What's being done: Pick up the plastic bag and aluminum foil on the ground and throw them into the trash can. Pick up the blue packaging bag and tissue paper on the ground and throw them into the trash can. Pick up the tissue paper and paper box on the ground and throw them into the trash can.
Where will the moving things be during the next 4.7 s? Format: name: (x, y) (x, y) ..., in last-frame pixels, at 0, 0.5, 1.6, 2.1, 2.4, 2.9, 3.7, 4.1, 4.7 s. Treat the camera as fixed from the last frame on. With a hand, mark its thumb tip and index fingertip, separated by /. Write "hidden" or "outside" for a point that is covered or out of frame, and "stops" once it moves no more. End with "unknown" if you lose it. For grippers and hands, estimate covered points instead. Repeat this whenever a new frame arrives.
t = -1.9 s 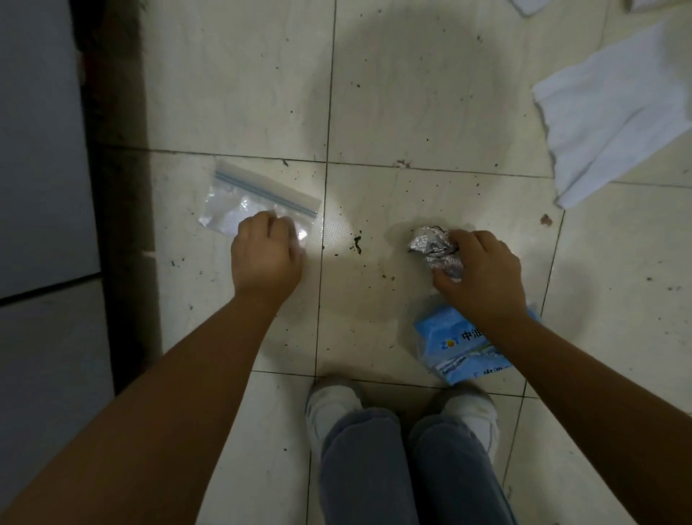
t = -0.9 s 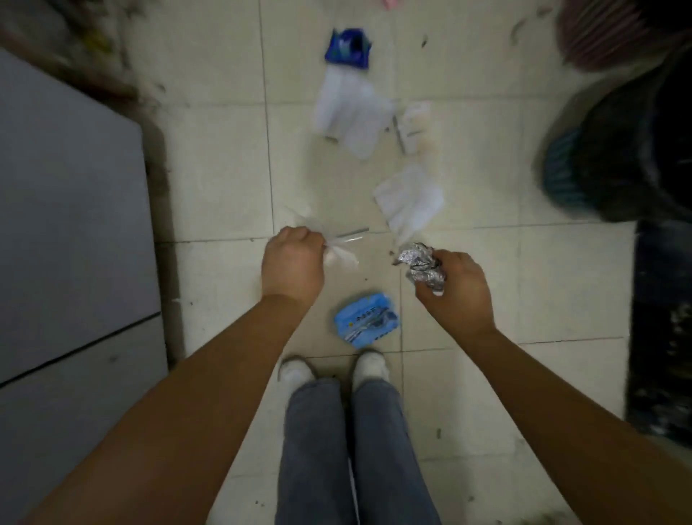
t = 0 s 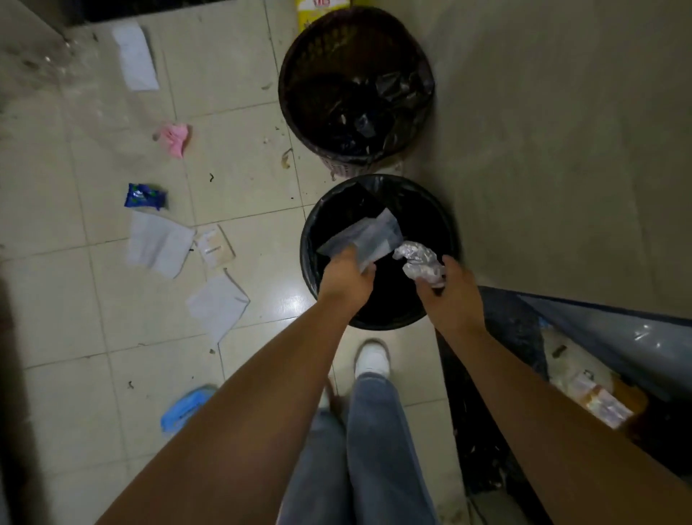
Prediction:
clear zip bag: (362, 238) (335, 261) hidden hidden hidden hidden hidden hidden hidden
crumpled aluminum foil: (421, 263) (356, 261) hidden hidden hidden hidden hidden hidden hidden
light blue packaging bag: (186, 410) (186, 410) (195, 414) (195, 398) (177, 403) (296, 296) (350, 233) (350, 233) hidden
square white tissue: (218, 304) (218, 304) (216, 300) (230, 309) (232, 359) (394, 294) (371, 251) stops
left hand: (367, 259)/(357, 250) (225, 367)/(218, 351) (162, 442)/(154, 428) (157, 441)/(159, 441) (98, 460)/(113, 454) (195, 340)/(209, 333) (319, 266)/(306, 230) (56, 236)/(25, 200) (95, 245)/(85, 238)
right hand: (418, 281)/(436, 264) (300, 305)/(304, 274) (203, 352)/(202, 335) (212, 352)/(217, 346) (186, 386)/(194, 378) (425, 303)/(425, 301) (355, 268)/(370, 231) (152, 199)/(168, 157) (161, 236)/(184, 229)

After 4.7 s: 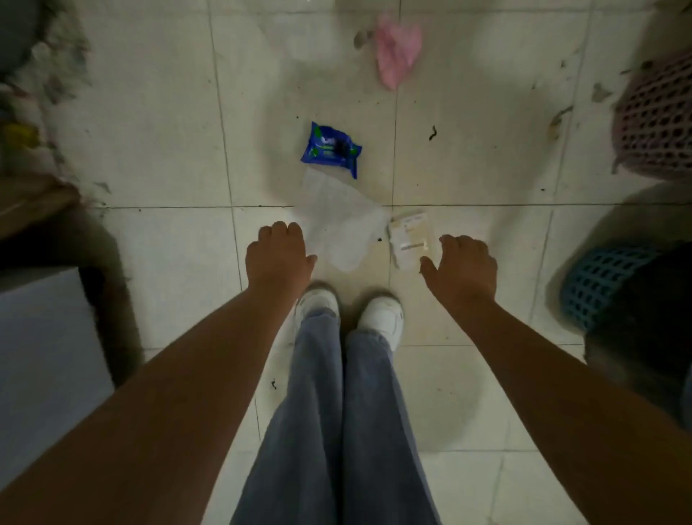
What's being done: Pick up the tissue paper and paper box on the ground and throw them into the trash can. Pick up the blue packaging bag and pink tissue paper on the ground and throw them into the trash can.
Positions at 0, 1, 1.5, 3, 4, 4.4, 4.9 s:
creased white tissue: (339, 219) (341, 212) (506, 157) outside stops
small flat paper box: (411, 240) (418, 244) outside outside hidden hidden hidden
dark blue packet: (331, 149) (331, 149) (331, 149) (331, 149) (343, 155) (318, 100) (316, 90)
pink tissue: (397, 50) (397, 50) (397, 50) (397, 50) (400, 42) (387, 36) (400, 54)
left hand: (312, 250)/(286, 228) (309, 250)/(310, 251) (513, 322)/(558, 313) outside (329, 140)/(333, 131) (297, 98)/(286, 116) (302, 65)/(296, 76)
right hand: (425, 258)/(445, 245) (443, 252)/(443, 255) outside outside (402, 67)/(413, 44) (404, 43)/(410, 53) (417, 54)/(413, 62)

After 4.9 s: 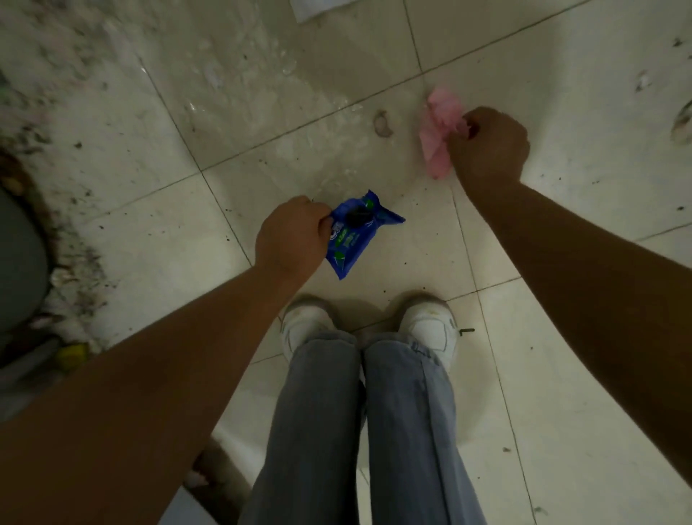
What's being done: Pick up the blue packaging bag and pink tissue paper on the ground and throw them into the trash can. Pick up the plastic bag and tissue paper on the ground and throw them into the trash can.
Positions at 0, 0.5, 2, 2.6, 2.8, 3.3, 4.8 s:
dark blue packet: (357, 229) outside outside stops
pink tissue: (441, 130) hidden hidden hidden hidden hidden outside
large transparent plastic bag: (270, 97) (270, 97) (270, 97) (270, 97) (270, 97) (224, 66) hidden
long white tissue: (319, 8) (319, 8) (319, 8) (319, 8) (319, 8) outside outside

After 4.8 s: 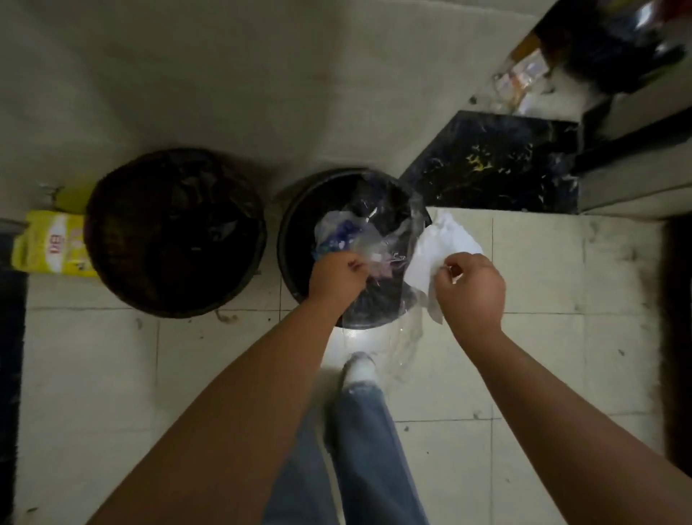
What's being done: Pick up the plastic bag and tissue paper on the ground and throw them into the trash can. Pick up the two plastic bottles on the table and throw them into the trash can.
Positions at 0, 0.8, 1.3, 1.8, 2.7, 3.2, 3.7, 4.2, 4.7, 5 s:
large transparent plastic bag: (389, 249) (338, 265) (336, 241) stops
long white tissue: (438, 258) (369, 252) hidden hidden hidden hidden hidden hidden (374, 248) (374, 248)
left hand: (361, 264)/(363, 264) (334, 241)/(331, 237) (516, 265)/(526, 231) unknown
right hand: (450, 265)/(445, 266) (355, 271)/(359, 261) (584, 302)/(599, 276) unknown

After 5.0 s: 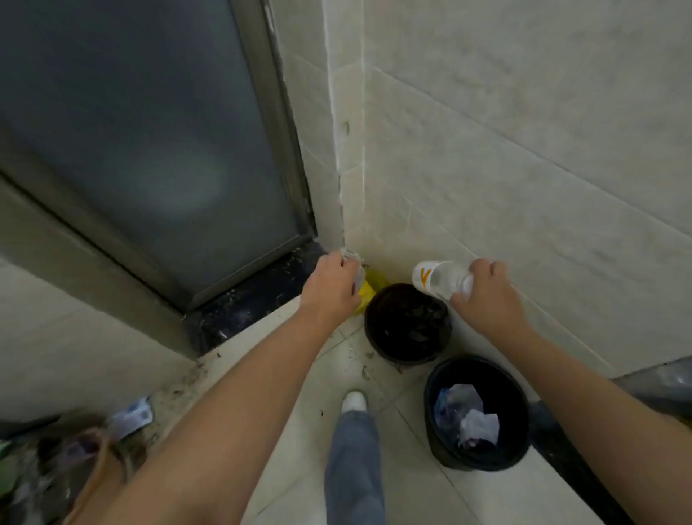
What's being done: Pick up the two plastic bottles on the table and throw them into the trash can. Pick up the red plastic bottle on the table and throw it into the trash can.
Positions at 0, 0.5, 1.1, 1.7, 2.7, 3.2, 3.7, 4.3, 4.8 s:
clear bottle with maroon label: (353, 268) (390, 296) (393, 305) hidden hidden hidden hidden hidden hidden
bottle with white and yellow label: (441, 279) (416, 317) hidden hidden hidden hidden hidden hidden hidden
left hand: (354, 282)/(348, 265) (389, 301)/(388, 292) (370, 304)/(370, 297) (136, 187)/(91, 162) unknown
right hand: (453, 290)/(473, 280) (415, 319)/(432, 316) (395, 314)/(402, 303) (174, 173)/(165, 137) unknown

